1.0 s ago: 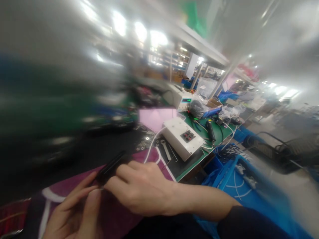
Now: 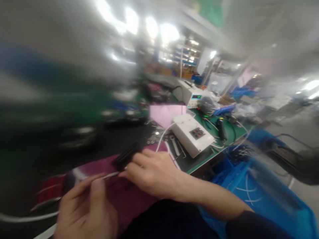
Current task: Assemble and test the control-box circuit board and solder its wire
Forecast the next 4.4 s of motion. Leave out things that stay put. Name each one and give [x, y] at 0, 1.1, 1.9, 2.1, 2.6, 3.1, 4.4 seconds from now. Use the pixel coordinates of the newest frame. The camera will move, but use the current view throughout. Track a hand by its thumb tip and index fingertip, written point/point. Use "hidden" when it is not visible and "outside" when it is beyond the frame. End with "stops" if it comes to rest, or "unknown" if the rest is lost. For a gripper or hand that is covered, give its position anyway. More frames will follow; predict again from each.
black device with metal fittings and white tubes: [127, 157] [122, 166] [128, 167] [128, 167] [131, 162] [132, 161] [132, 156]
right hand: [126, 175]/[133, 173] [127, 190]/[126, 184] [142, 182]/[138, 180] [141, 184]/[137, 181] [134, 180]/[143, 186] [177, 161]/[175, 159] unknown

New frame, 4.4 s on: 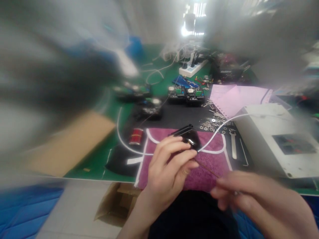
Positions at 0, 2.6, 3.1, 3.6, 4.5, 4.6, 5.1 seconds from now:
black device with metal fittings and white tubes: [187, 138] [184, 140] [185, 140] [185, 140] [187, 144] [186, 145] [186, 146]
left hand: [195, 163]/[197, 155] [194, 149]/[197, 142] [193, 150]/[197, 143] [193, 150]/[197, 143] [199, 166]/[194, 159] [197, 167]/[192, 164] [194, 168]/[187, 164]

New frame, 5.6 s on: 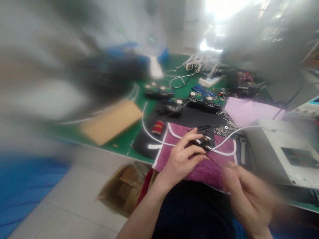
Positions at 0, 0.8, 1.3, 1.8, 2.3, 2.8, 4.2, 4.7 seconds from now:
long hex key: [219, 166] [220, 167] [220, 166] [221, 167] [219, 167] [215, 166] [217, 166] [209, 170]
right hand: [224, 174]/[230, 193] [226, 172]/[229, 194] [227, 171]/[235, 193] [227, 169]/[233, 192] [224, 169]/[228, 193] [224, 179]/[216, 172] [227, 165]/[223, 186] [214, 187]/[209, 179]

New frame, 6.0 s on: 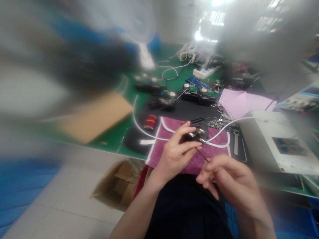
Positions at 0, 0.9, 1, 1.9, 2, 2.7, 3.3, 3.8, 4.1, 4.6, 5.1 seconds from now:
right hand: [215, 169]/[207, 170] [200, 180]/[206, 181] [203, 171]/[205, 183] [209, 164]/[205, 179] [212, 162]/[204, 177] [217, 167]/[208, 177] [220, 167]/[211, 174] [220, 169]/[209, 171] [221, 170]/[209, 171] [215, 175]/[211, 170] [213, 174]/[206, 165]

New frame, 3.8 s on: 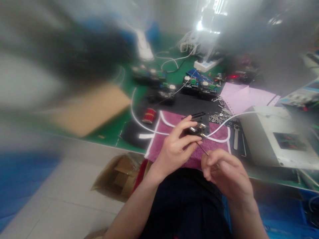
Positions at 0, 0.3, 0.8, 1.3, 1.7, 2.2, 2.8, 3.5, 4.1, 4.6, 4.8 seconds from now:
right hand: [220, 163]/[209, 165] [221, 165]/[210, 165] [215, 169]/[211, 164] [213, 168]/[206, 160] [213, 166]/[207, 157] [215, 164]/[216, 161] [216, 164]/[224, 189] [216, 165]/[225, 194] [214, 168]/[222, 189] [215, 165]/[219, 188] [215, 164]/[221, 192]

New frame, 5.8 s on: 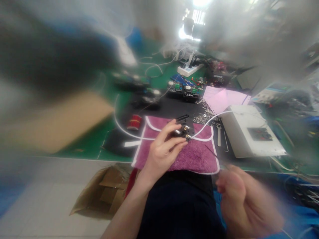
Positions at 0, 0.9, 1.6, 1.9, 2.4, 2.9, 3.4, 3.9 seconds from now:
long hex key: [217, 159] [232, 156] [199, 152] [198, 150] [197, 147] [195, 144] [193, 140] hidden
left hand: [183, 144]/[187, 141] [183, 144]/[186, 141] [178, 137]/[182, 132] [177, 137]/[183, 131] [177, 137]/[183, 132] [176, 137]/[182, 131] [176, 137]/[182, 130] [176, 137]/[180, 128]
right hand: [223, 171]/[217, 184] [233, 164]/[230, 162] [205, 164]/[200, 164] [200, 159]/[197, 161] [197, 153]/[201, 144] [179, 159]/[191, 157] [194, 135]/[191, 153] [195, 137]/[190, 153]

